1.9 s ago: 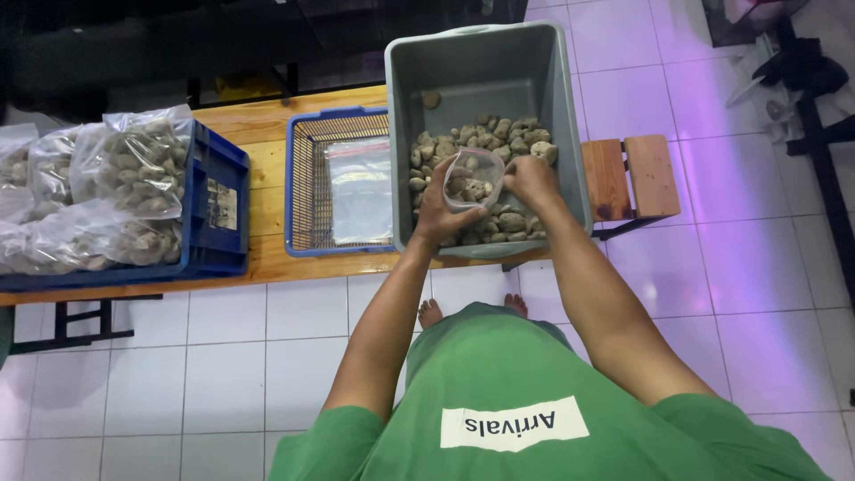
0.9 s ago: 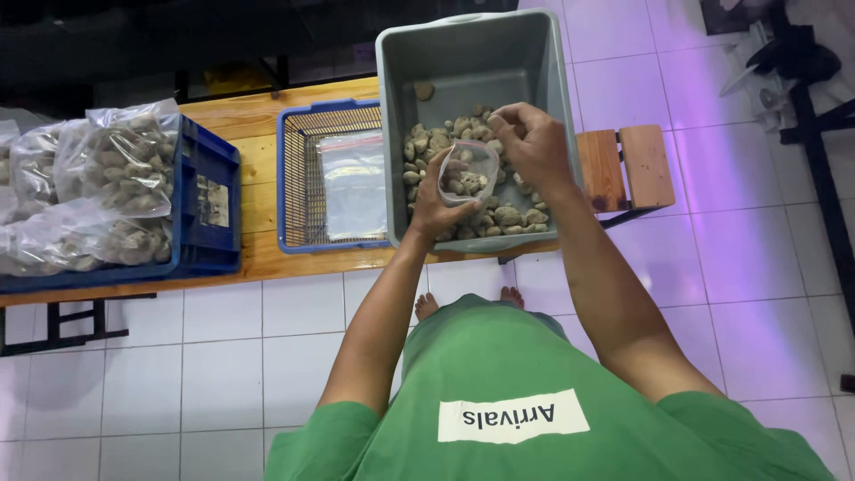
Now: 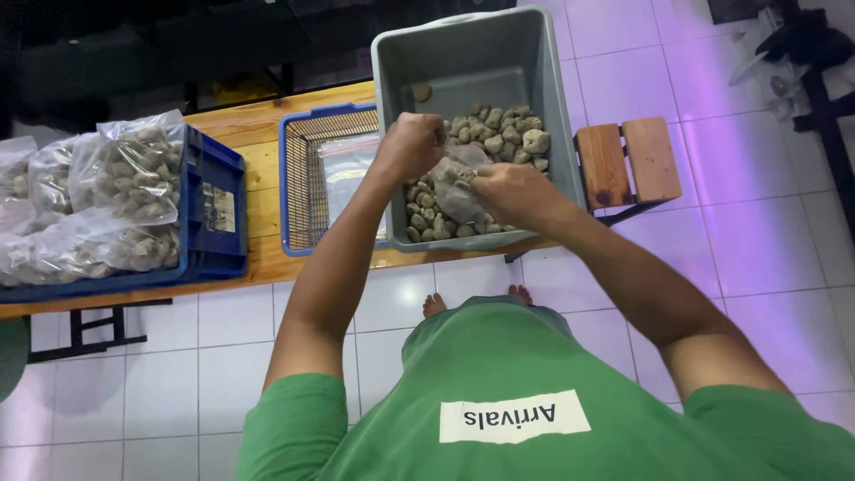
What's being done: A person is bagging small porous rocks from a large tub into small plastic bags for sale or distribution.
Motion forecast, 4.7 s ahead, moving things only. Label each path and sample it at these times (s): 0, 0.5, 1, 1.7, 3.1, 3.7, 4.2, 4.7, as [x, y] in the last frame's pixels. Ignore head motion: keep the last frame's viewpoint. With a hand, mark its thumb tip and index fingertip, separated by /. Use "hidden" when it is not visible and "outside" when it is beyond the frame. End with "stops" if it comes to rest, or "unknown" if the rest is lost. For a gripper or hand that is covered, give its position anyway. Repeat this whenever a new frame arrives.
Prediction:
clear zip bag of rocks: [460, 184] [477, 194] [464, 169] [458, 142] [474, 188] [475, 192] [473, 196] [479, 199]
left hand: [441, 151]/[441, 145] [440, 181]/[431, 187] [427, 152]/[423, 162] [488, 161]/[430, 128] [433, 158]/[433, 162] [435, 166]/[437, 170] [441, 172]/[440, 170] [462, 177]/[459, 167]
right hand: [478, 193]/[481, 192] [516, 176]/[523, 170] [476, 189]/[469, 135] [466, 143]/[462, 125] [512, 154]/[516, 149] [503, 168]/[506, 157] stops

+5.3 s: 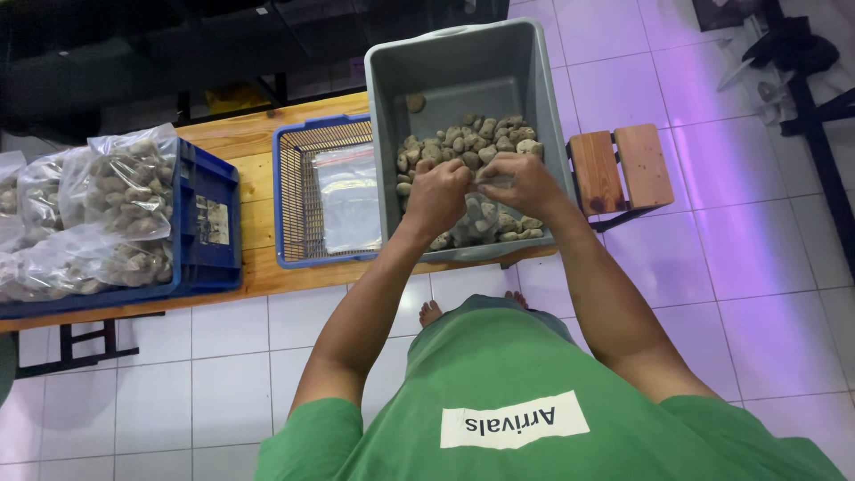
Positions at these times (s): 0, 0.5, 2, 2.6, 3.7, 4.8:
clear zip bag of rocks: [477, 216] [468, 212] [426, 198] [321, 205] [113, 162] [119, 185]
left hand: [469, 181]/[466, 185] [447, 187]/[437, 179] [355, 209]/[392, 213] [251, 222]/[270, 218] outside/[23, 202] [22, 205]/[49, 200]
right hand: [479, 185]/[481, 178] [471, 183]/[474, 182] [423, 151]/[406, 167] [291, 198]/[295, 190] [2, 125]/outside [37, 128]/[51, 122]

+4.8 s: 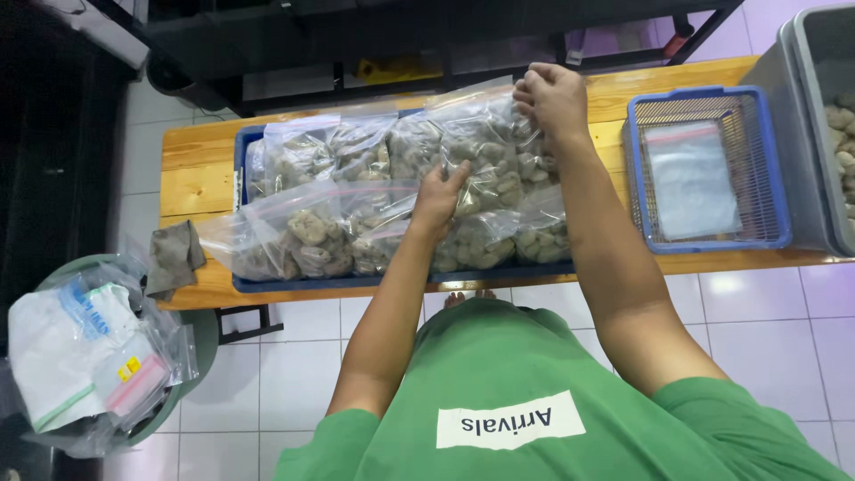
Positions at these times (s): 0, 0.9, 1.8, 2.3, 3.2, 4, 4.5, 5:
clear zip bag of rocks: [478, 150] [469, 151] [455, 159] stops
clear zip bag with red seal: [691, 180] [691, 180] [691, 180] [691, 180] [696, 166] [740, 174] [775, 170] [772, 185]
left hand: [469, 164]/[470, 160] [471, 183]/[446, 148] [668, 149]/[661, 110] [776, 197]/[779, 185] [747, 194]/[748, 193] [767, 169]/[780, 147] [808, 214]/[844, 166] [832, 176]/[821, 181]
right hand: [526, 74]/[524, 69] [457, 144]/[462, 113] [728, 188]/[692, 140] [792, 130]/[754, 122] [682, 202]/[690, 192] [796, 166]/[779, 170] [834, 152]/[826, 156] [826, 187]/[829, 181]

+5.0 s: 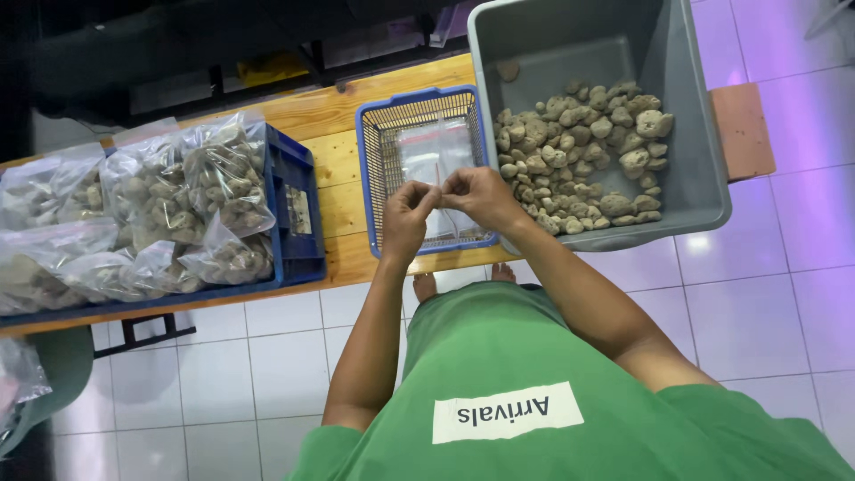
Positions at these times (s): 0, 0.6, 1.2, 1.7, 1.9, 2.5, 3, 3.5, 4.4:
clear zip bag with red seal: [433, 194] [464, 190] [542, 139] [604, 177] [582, 173] [568, 180] [561, 189] [563, 181] [585, 179]
oblong beige rock: hidden hidden hidden hidden hidden [641, 137] [571, 186] hidden hidden
left hand: [438, 191]/[435, 195] [462, 198]/[461, 201] [588, 196]/[584, 167] [648, 200]/[634, 126] [616, 192]/[598, 135] [595, 198]/[578, 150] [587, 203]/[566, 156] [595, 186]/[573, 151] [620, 207]/[587, 134]
right hand: [433, 201]/[441, 194] [469, 174]/[466, 162] [572, 190]/[588, 166] [635, 197]/[634, 165] [654, 131]/[649, 122] [641, 165]/[646, 139] [606, 169]/[603, 160] [617, 166]/[613, 152] [628, 163]/[627, 156]

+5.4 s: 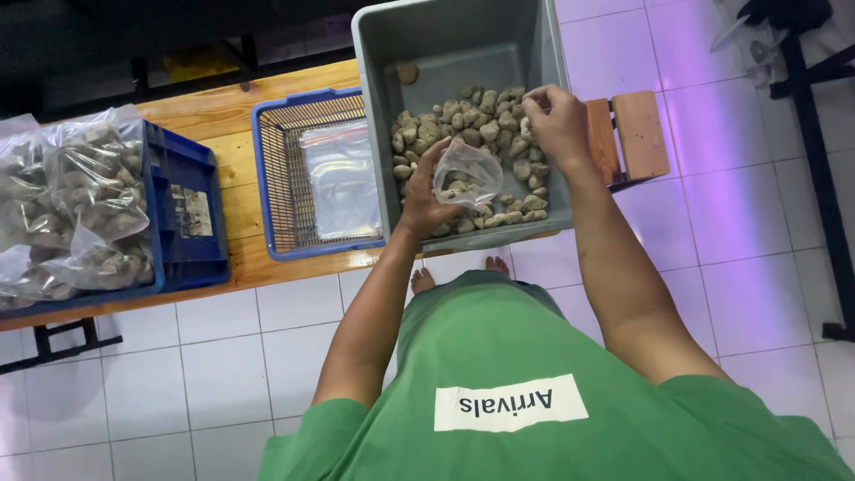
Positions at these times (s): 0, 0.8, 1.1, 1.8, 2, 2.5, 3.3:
clear zip bag with red seal: [468, 175] [467, 175] [469, 177] [418, 164] [407, 179] [412, 179] [412, 184]
large pale porous rock: [528, 127] [509, 133] [472, 152] [425, 169] [411, 174] hidden hidden
left hand: [477, 201]/[450, 139] [476, 201]/[449, 134] [481, 203]/[453, 137] [459, 203]/[411, 119] [436, 191]/[398, 133] [428, 208]/[400, 153] [431, 208]/[394, 156]
right hand: [526, 101]/[524, 102] [521, 125]/[518, 116] [488, 148]/[483, 133] [422, 193]/[416, 158] [405, 176]/[395, 160] [475, 197]/[480, 189] [459, 136]/[460, 139]

